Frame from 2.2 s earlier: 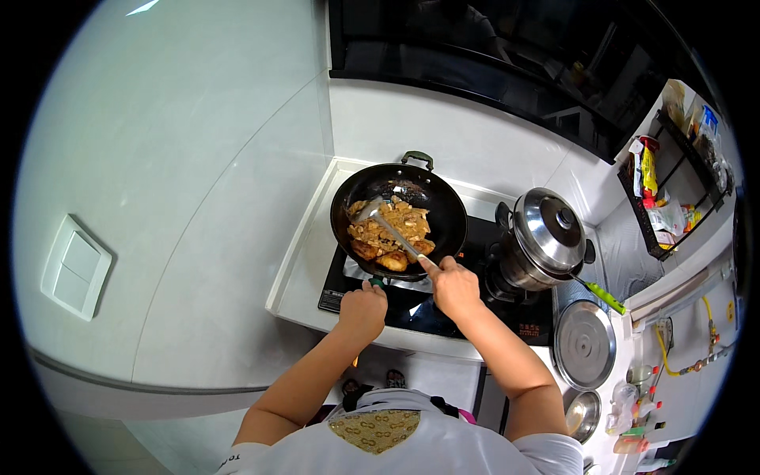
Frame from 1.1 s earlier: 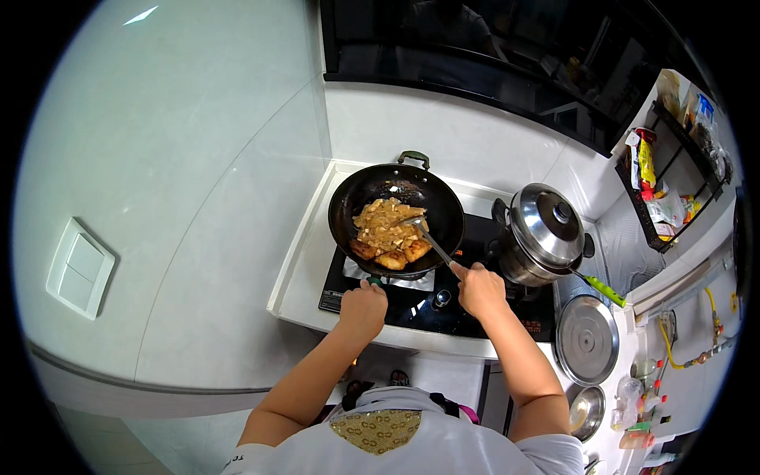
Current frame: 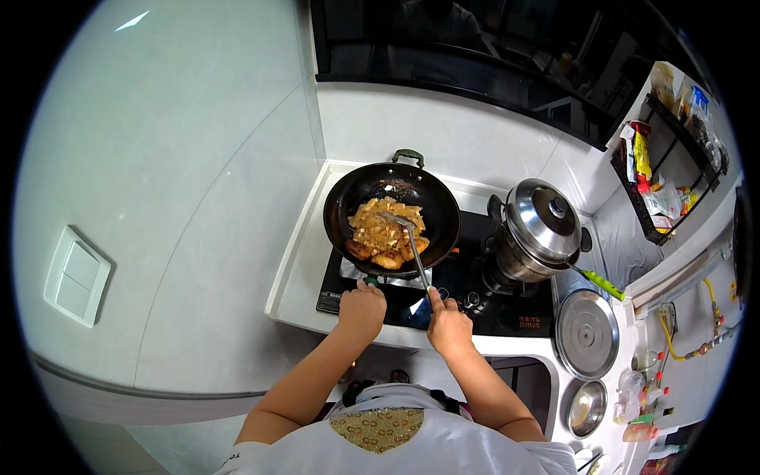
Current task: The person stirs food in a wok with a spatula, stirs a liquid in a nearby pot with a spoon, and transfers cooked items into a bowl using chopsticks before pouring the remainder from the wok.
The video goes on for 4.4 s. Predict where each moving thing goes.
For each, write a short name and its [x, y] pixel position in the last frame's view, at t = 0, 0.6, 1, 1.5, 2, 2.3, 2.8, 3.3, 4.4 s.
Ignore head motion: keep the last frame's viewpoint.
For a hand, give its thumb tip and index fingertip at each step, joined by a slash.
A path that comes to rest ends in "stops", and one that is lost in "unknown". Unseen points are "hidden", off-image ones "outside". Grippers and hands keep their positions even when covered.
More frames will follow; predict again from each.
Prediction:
metal spatula with cream handle: [420, 265] [419, 262] [419, 262] [419, 263] [420, 263] [420, 263] [463, 239] [429, 231] [407, 249]
right hand: [435, 318]/[434, 290] [435, 317]/[434, 291] [437, 317]/[435, 289] [436, 318]/[436, 289] [437, 317]/[436, 290] [435, 316]/[434, 290] [481, 258]/[477, 260] [446, 238]/[438, 239] [435, 286]/[431, 266]

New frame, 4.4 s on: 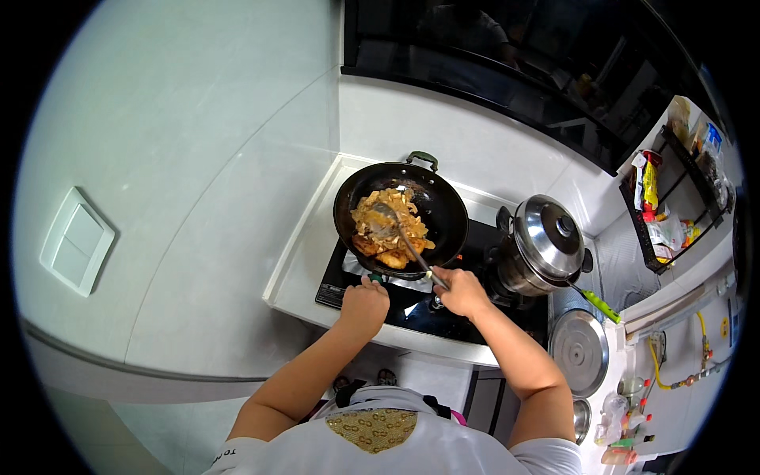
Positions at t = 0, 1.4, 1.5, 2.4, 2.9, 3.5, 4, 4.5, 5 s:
metal spatula with cream handle: [413, 251] [441, 245] [439, 246] [465, 236] [432, 236] [409, 248] [443, 228] [415, 232] [415, 239]
right hand: [437, 290]/[435, 270] [466, 284]/[463, 261] [466, 288]/[463, 265] [476, 266]/[478, 250] [446, 256]/[440, 250] [431, 288]/[431, 265] [456, 264]/[458, 245] [434, 243]/[427, 243] [443, 281]/[441, 260]

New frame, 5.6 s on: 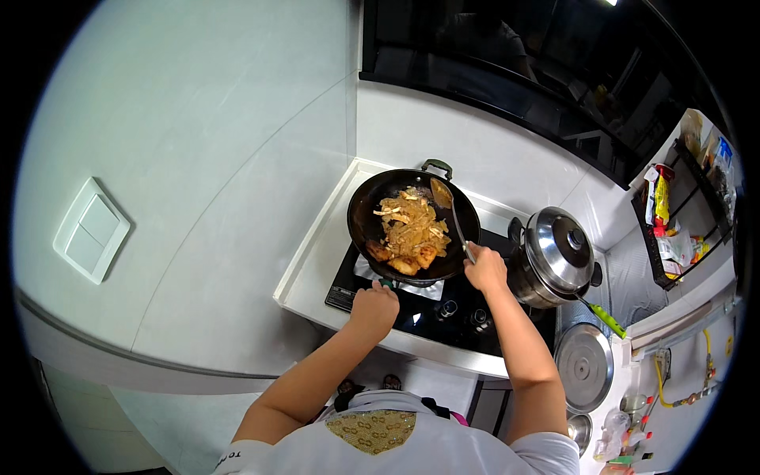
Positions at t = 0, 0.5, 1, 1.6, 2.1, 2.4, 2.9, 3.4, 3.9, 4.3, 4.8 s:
metal spatula with cream handle: [458, 230] [442, 238] [456, 244] [442, 244] [458, 230] [447, 249] [449, 260] [426, 256] [460, 248] [461, 253] [474, 235]
right hand: [467, 261]/[469, 243] [479, 253]/[469, 242] [493, 256]/[477, 245] [460, 257]/[455, 259] [478, 262]/[473, 252] [471, 286]/[468, 265] [469, 298]/[466, 277] [452, 296]/[448, 274] [483, 297]/[482, 273] [485, 302]/[485, 280] [495, 295]/[494, 272]

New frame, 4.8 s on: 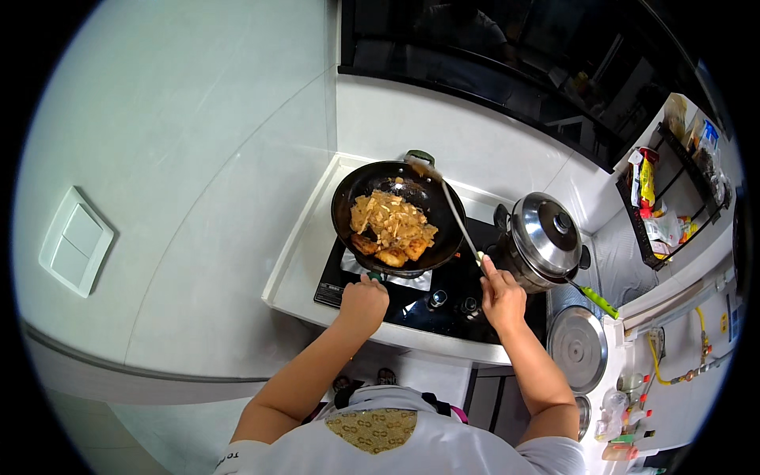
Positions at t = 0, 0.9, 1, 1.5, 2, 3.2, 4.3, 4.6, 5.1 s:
metal spatula with cream handle: [461, 223] [454, 239] [468, 239] [468, 239] [471, 248] [418, 221] [426, 254] [434, 270] [434, 270]
left hand: [371, 301]/[373, 282] [372, 299]/[373, 280] [371, 300]/[373, 281] [371, 301]/[373, 281] [370, 302]/[373, 280] [370, 302]/[372, 282] [394, 308]/[393, 286] [473, 379]/[488, 357] [519, 461]/[523, 448]
right hand: [485, 282]/[483, 259] [489, 280]/[481, 262] [504, 271]/[492, 254] [494, 259]/[494, 252] [504, 270]/[499, 260] [450, 249]/[435, 231] [444, 308]/[448, 277] [481, 377]/[486, 373] outside

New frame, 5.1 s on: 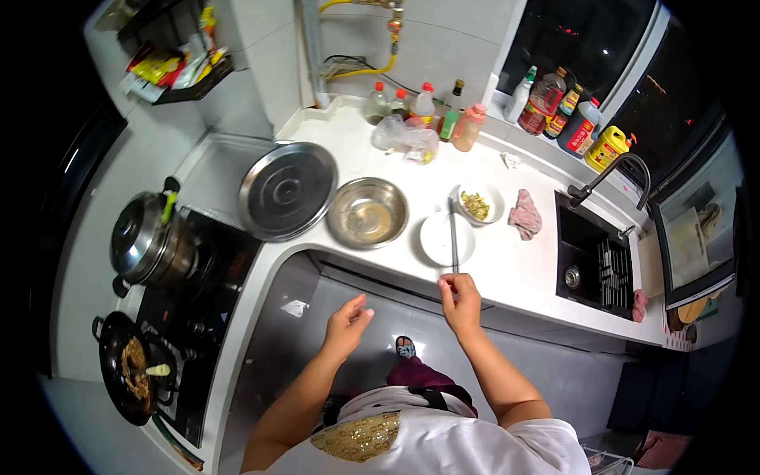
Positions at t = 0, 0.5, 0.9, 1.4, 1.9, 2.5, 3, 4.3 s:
white ceramic bowl: [446, 239] [445, 239] [423, 261] [410, 273] [404, 268] [192, 405] [143, 472] [135, 459]
pair of dark chopsticks: [454, 239] [453, 240] [501, 227] [468, 229] [449, 271] [230, 375] [129, 372] [125, 364]
left hand: [371, 312]/[363, 296] [431, 262]/[428, 257] [407, 288]/[399, 274] [401, 304]/[407, 294] [390, 302]/[369, 277] [223, 417]/[208, 395] [170, 474]/[168, 469] [163, 467]/[163, 462]
right hand: [440, 283]/[442, 282] [455, 263]/[450, 259] [523, 236]/[508, 232] [505, 240]/[492, 238] [457, 266]/[457, 265] [233, 362]/[232, 358] [122, 373]/[124, 369] [120, 368]/[123, 364]

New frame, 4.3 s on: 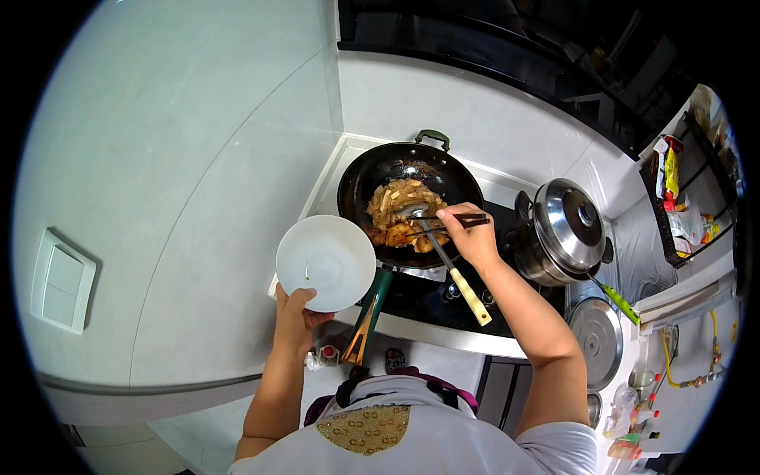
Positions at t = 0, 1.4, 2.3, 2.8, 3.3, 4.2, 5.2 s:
white ceramic bowl: [325, 262] [326, 272] [346, 258] [321, 260] [316, 261] [332, 255] [344, 260]
pair of dark chopsticks: [449, 224] [438, 225] [439, 262] [412, 233] [408, 203] [437, 191] [457, 241]
golden triangular fried piece: [400, 237] [401, 243] [345, 281] [322, 274] stops
dark brown fried piece: [376, 235] [376, 235] [376, 235] [376, 235] [371, 220] [361, 200] [338, 264]
left hand: [311, 289]/[301, 268] [312, 297]/[303, 281] [315, 262]/[324, 271] [292, 267]/[301, 274] [287, 268]/[298, 275] [307, 259]/[313, 269] [315, 265]/[324, 274]
right hand: [440, 214]/[443, 215] [442, 211]/[439, 203] [443, 254]/[441, 233] [406, 233]/[403, 218] [415, 184]/[412, 182] [448, 172]/[442, 167] [448, 243]/[446, 231]

